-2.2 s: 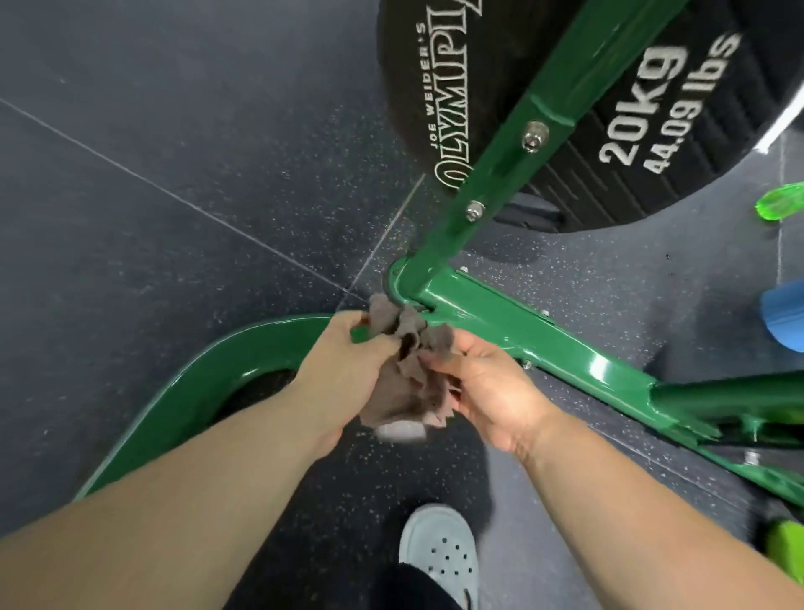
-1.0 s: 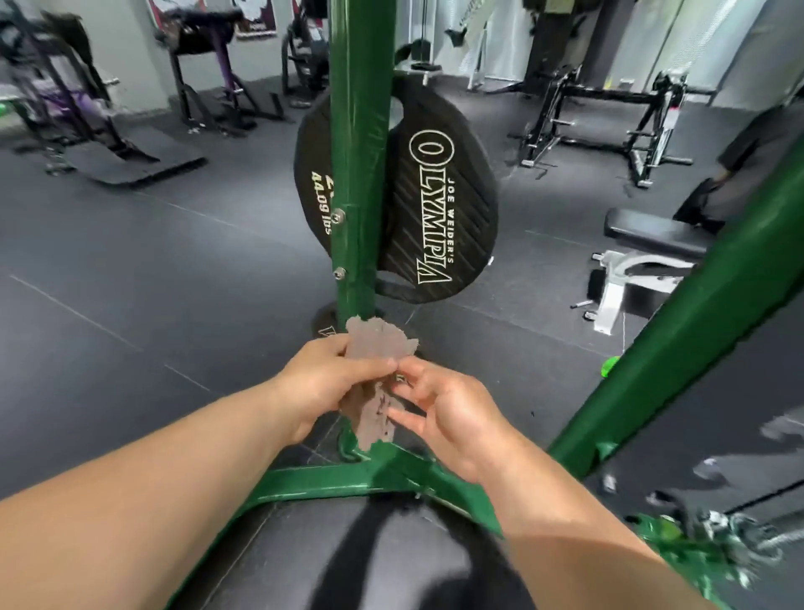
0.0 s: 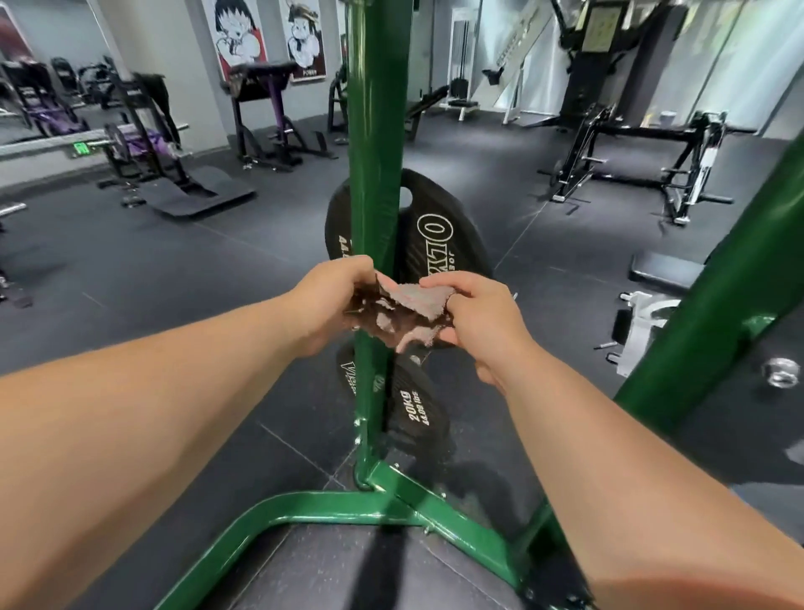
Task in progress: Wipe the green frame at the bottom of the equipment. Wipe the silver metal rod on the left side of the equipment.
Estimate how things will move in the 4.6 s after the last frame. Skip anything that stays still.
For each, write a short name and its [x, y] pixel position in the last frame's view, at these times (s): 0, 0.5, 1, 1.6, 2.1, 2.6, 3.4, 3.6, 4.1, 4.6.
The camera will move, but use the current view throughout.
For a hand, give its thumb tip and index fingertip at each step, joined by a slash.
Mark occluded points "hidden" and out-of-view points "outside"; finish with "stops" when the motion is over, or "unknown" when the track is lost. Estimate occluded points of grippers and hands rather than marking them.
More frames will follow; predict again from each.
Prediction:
gray-brown cleaning cloth: [402, 313] [548, 79] outside hidden hidden hidden hidden hidden hidden hidden
left hand: [384, 276]/[401, 296] [548, 71]/[562, 27] outside unknown
right hand: [452, 303]/[419, 281] [571, 35]/[568, 11] outside unknown

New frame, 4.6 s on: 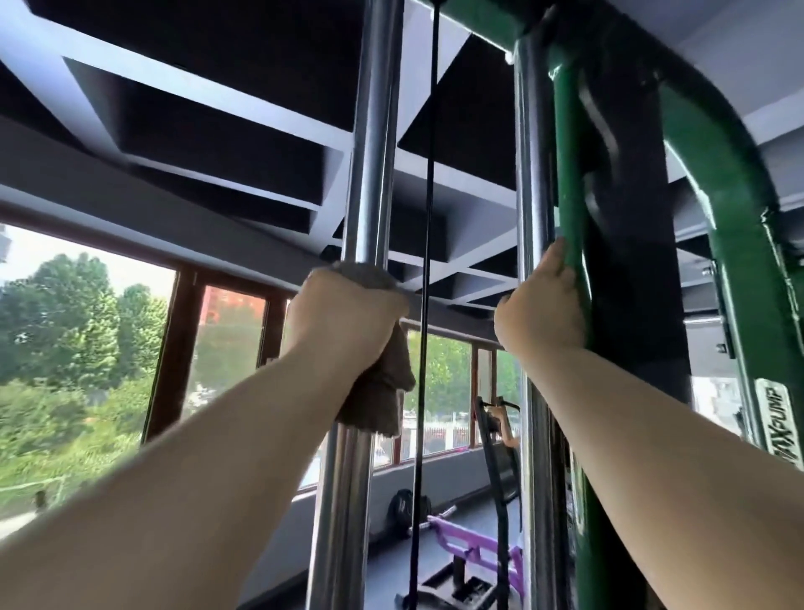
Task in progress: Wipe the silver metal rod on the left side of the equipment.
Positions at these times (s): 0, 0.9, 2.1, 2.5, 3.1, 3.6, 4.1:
gray-brown cleaning cloth: [377, 352] [385, 168] [372, 85] [380, 107] [372, 264] [360, 502] [364, 510]
left hand: [402, 306]/[378, 305] [412, 137]/[401, 134] [414, 69]/[405, 80] [417, 83]/[404, 87] [404, 225]/[392, 218] [388, 462]/[378, 460] [395, 462]/[382, 454]
right hand: [521, 294]/[571, 233] [527, 209]/[563, 134] [509, 158]/[542, 71] [517, 210]/[533, 130] [511, 330]/[533, 252] [475, 436]/[483, 362] [503, 518]/[470, 509]

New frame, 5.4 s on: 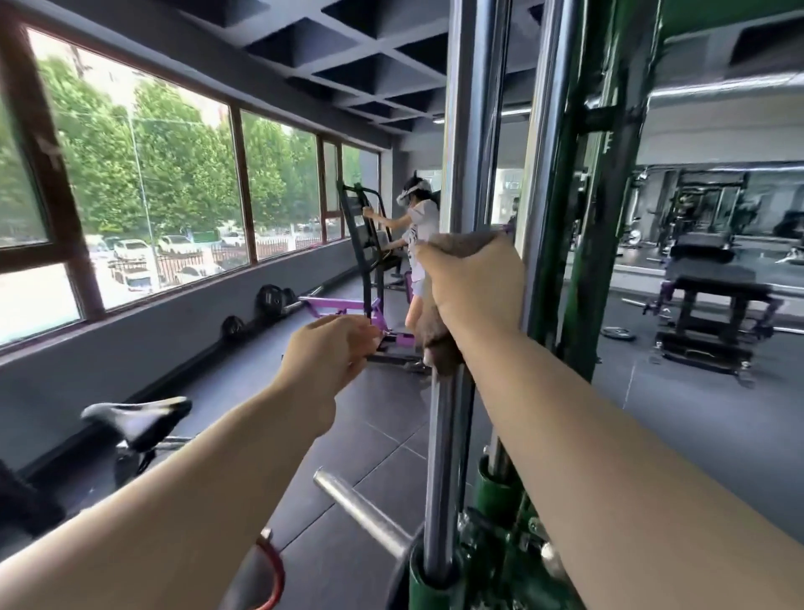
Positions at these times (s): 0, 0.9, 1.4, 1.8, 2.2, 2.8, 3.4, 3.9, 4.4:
gray-brown cleaning cloth: [440, 302] [434, 417] [434, 378] [432, 529] [434, 452] [430, 560] [449, 513] [450, 476] [450, 537]
left hand: [361, 329]/[375, 321] [377, 418]/[394, 413] [384, 397]/[407, 382] [450, 584]/[445, 548] [434, 555]/[437, 529] [412, 596]/[421, 552] [429, 529]/[431, 498] [418, 421]/[421, 410] [468, 523]/[463, 494]
right hand: [418, 237]/[439, 248] [418, 381]/[432, 372] [424, 329]/[445, 322] [414, 494]/[422, 481] [420, 417]/[433, 407] [410, 523]/[430, 508] [473, 447]/[432, 476] [473, 457]/[462, 431] [478, 563]/[458, 544]

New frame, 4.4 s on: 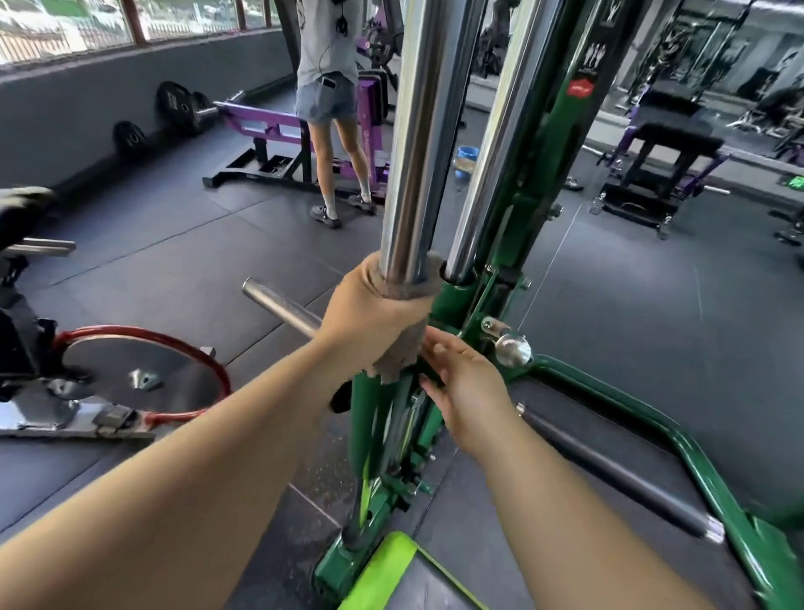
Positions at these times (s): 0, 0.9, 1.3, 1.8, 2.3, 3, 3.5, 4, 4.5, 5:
gray-brown cleaning cloth: [404, 325] [399, 380] [410, 363] [408, 362] [421, 340] [399, 418] [393, 391] [393, 377] [409, 371] [408, 405]
left hand: [428, 309]/[425, 279] [356, 391]/[394, 368] [370, 335]/[391, 336] [359, 353]/[385, 346] [366, 382]/[380, 338] [360, 367]/[388, 355] [342, 378]/[377, 359] [337, 385]/[373, 361] [360, 396]/[379, 401] [363, 410]/[360, 372]
right hand: [432, 352]/[412, 333] [399, 378]/[389, 377] [427, 376]/[409, 349] [410, 395]/[406, 365] [419, 354]/[408, 332] [398, 425]/[400, 431] [389, 414]/[388, 385] [396, 393]/[405, 352] [408, 381]/[395, 363] [411, 401]/[399, 400]

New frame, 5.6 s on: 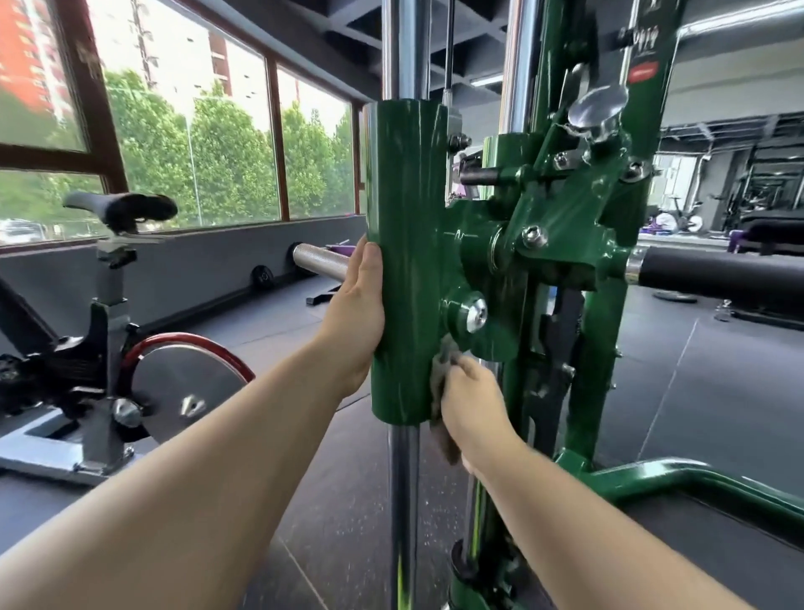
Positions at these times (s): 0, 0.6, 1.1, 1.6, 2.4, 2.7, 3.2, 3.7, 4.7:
gray-brown cleaning cloth: [443, 392] [408, 406] [396, 360] [379, 392] [362, 151] [362, 193] [359, 213] [368, 311] [374, 238]
left hand: [372, 245]/[380, 243] [364, 351]/[381, 341] [371, 372]/[376, 358] [365, 390]/[363, 370] [358, 150]/[373, 144] [358, 180]/[373, 163] [360, 180]/[390, 205] [378, 229]/[420, 247] [373, 249]/[373, 227]
right hand: [447, 376]/[420, 372] [408, 417]/[421, 388] [459, 335]/[443, 315] [425, 222]/[421, 222] [446, 186]/[429, 185] [452, 173]/[433, 175] [451, 196]/[437, 192] [451, 213]/[429, 191] [448, 303]/[428, 293]

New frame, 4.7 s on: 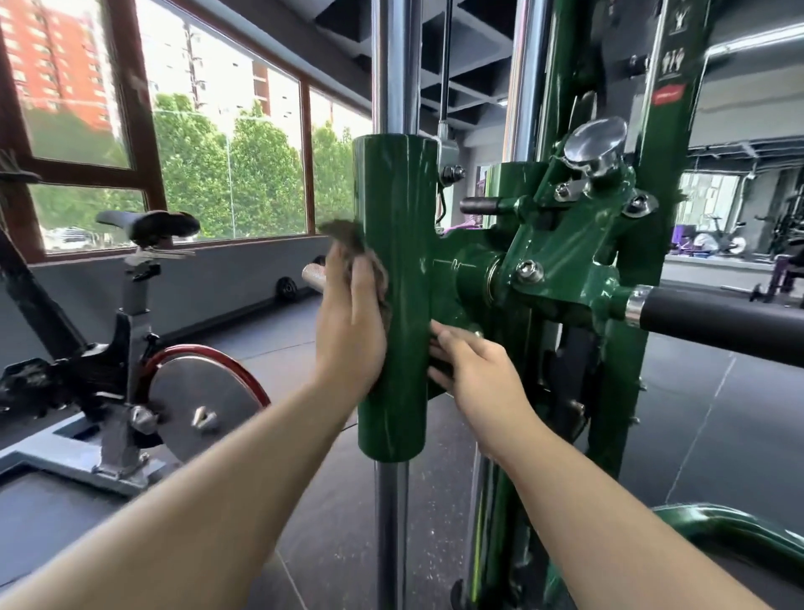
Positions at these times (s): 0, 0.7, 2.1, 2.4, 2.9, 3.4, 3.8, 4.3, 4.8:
gray-brown cleaning cloth: [362, 267] [393, 360] [401, 560] [407, 533] [394, 499] [405, 480] [399, 470] [401, 477] [388, 466]
left hand: [361, 278]/[362, 255] [423, 426]/[442, 378] [375, 552]/[380, 504] [367, 531]/[380, 503] [374, 501]/[373, 489] [422, 502]/[386, 447] [416, 470]/[406, 464] [423, 463]/[396, 451] [416, 462]/[409, 457]
right hand: [439, 335]/[417, 324] [449, 400]/[427, 400] [408, 530]/[394, 488] [401, 529]/[391, 496] [395, 489]/[393, 481] [418, 476]/[414, 455] [404, 546]/[397, 509] [394, 573]/[384, 524] [406, 557]/[382, 537]

